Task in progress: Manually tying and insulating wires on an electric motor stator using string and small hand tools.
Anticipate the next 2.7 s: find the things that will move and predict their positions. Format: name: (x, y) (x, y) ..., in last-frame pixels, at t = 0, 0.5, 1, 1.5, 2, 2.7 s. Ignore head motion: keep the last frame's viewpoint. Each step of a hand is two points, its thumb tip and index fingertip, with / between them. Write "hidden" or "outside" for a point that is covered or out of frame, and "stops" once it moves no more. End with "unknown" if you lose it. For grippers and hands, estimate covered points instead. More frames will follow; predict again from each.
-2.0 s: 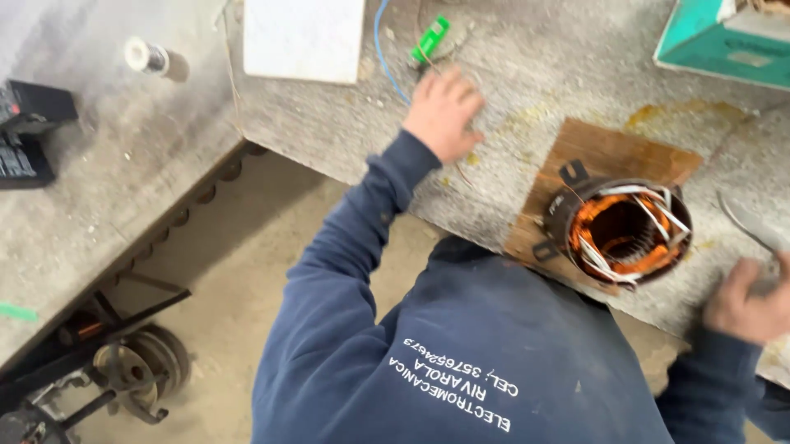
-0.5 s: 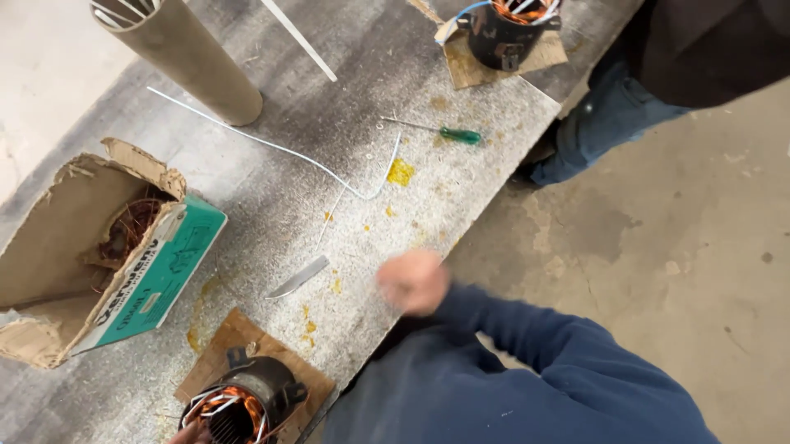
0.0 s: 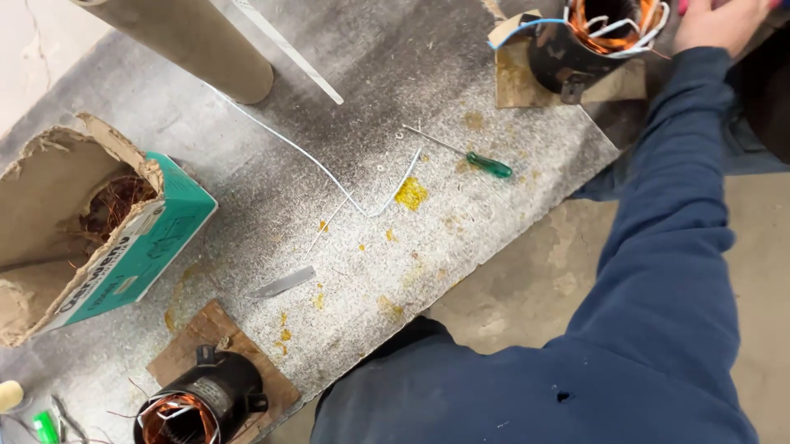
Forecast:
motor stator with copper windings: (197, 402) (197, 402) (195, 418) (184, 440) outside outside
right hand: outside (596, 158)/(616, 139) outside/(274, 415) (243, 432)/(233, 418) (213, 386)/(189, 372) (301, 422)/(291, 422)

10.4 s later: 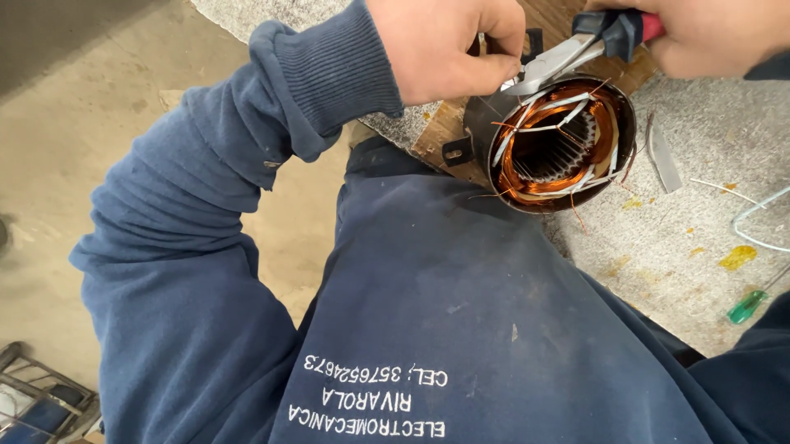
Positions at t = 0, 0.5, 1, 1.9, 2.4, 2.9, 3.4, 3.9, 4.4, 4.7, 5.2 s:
red and black cutting pliers: (590, 42) (657, 145) (717, 238) hidden hidden hidden hidden hidden hidden hidden hidden
flat steel knife blade: (663, 154) (663, 154) (663, 154) (663, 154) (569, 168) (432, 188) (478, 144) (467, 149) (456, 145) (459, 145) (440, 139)
right hand: (659, 29)/(593, 10) (673, 37)/(685, 60) (663, 242)/(681, 231) unknown

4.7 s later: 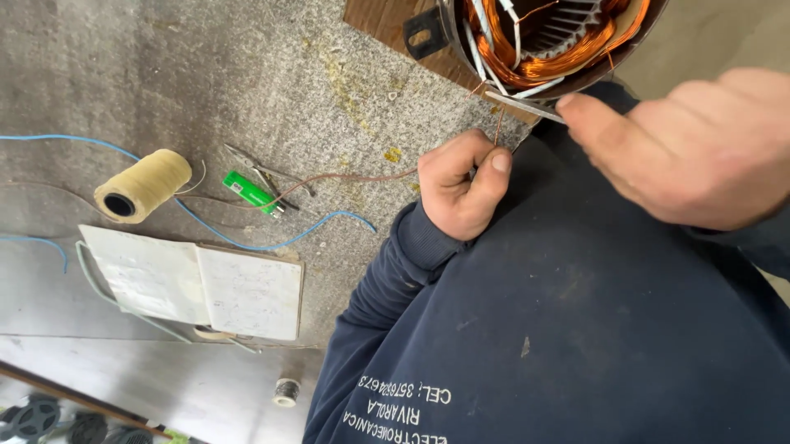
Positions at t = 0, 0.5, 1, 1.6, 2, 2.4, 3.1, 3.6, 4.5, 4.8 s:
flat steel knife blade: (528, 107) (516, 137) (525, 162) (546, 89) (503, 128) (513, 135) (523, 132) (542, 113) (536, 167) (548, 111)
left hand: (504, 158)/(494, 172) (501, 158)/(490, 172) (497, 159)/(498, 176) (510, 141)/(519, 180) (514, 155)/(507, 167) (515, 157)/(496, 175) (516, 158)/(493, 177) (521, 158)/(493, 185) (506, 176)/(494, 187) (513, 152)/(496, 156)
right hand: (612, 174)/(566, 141) (604, 163)/(562, 127) (608, 179)/(571, 152) (643, 91)/(592, 80) (589, 146)/(561, 118) (601, 145)/(568, 116) (608, 144)/(578, 122) (609, 137)/(591, 112) (590, 161)/(587, 140) (551, 134)/(576, 114)

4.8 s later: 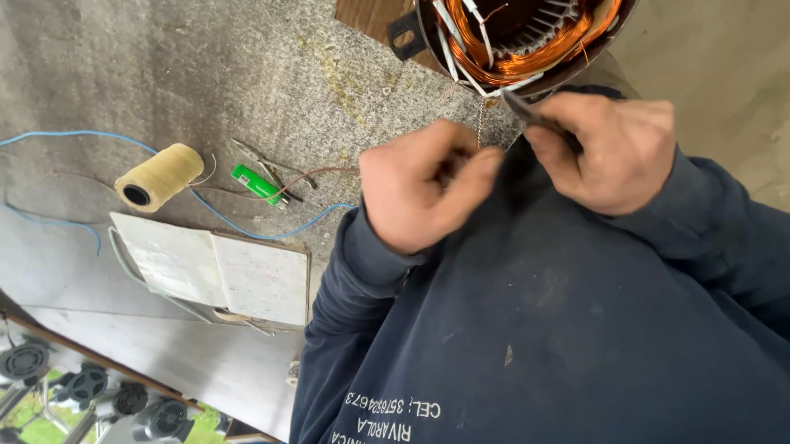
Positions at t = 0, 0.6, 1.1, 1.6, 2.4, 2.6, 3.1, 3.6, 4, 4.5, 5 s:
flat steel knife blade: (523, 111) (512, 109) (502, 108) (488, 118) (490, 110) (482, 140) (545, 170) (491, 122) (498, 113) (501, 100) (508, 101)
left hand: (482, 153)/(468, 156) (462, 142)/(463, 156) (464, 149)/(465, 164) (464, 156)/(466, 178) (461, 155)/(461, 179) (456, 156)/(457, 181) (444, 159)/(446, 184) (475, 133)/(484, 149) (482, 139)/(488, 155) (480, 147)/(483, 167) (485, 155)/(486, 171)
right hand: (528, 133)/(549, 115) (506, 143)/(517, 121) (511, 135)/(528, 118) (507, 145)/(522, 122) (509, 145)/(521, 118) (507, 152)/(515, 128) (541, 195)/(538, 159) (532, 147)/(533, 122) (528, 141)/(540, 127) (532, 144)/(546, 129) (551, 144)/(564, 135)

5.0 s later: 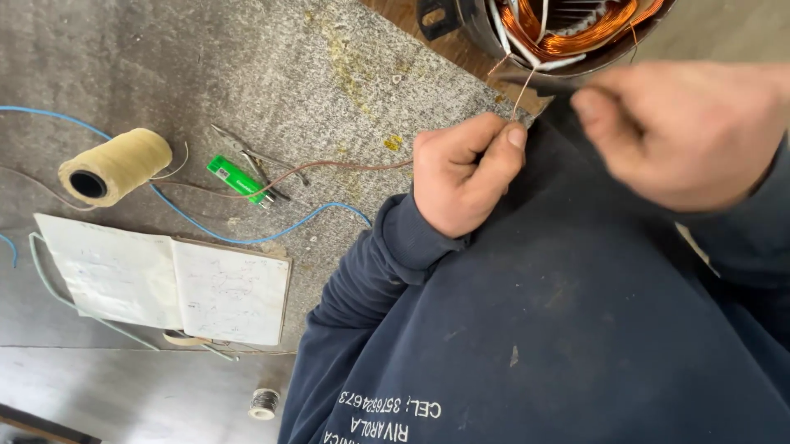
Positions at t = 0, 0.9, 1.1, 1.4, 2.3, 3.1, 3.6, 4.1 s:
flat steel knife blade: (543, 83) (562, 99) (550, 91) hidden hidden hidden hidden hidden
left hand: (521, 135)/(517, 154) (532, 97)/(516, 118) (526, 103)/(515, 116) (528, 109)/(513, 125) (528, 117)/(506, 141) (543, 130)/(511, 150) (533, 133)/(552, 163) (560, 126)/(573, 139)
right hand: (586, 125)/(598, 116) (583, 112)/(600, 108) (572, 106)/(592, 107) (578, 122)/(594, 113) (587, 120)/(600, 126) (619, 126)/(631, 133) unknown

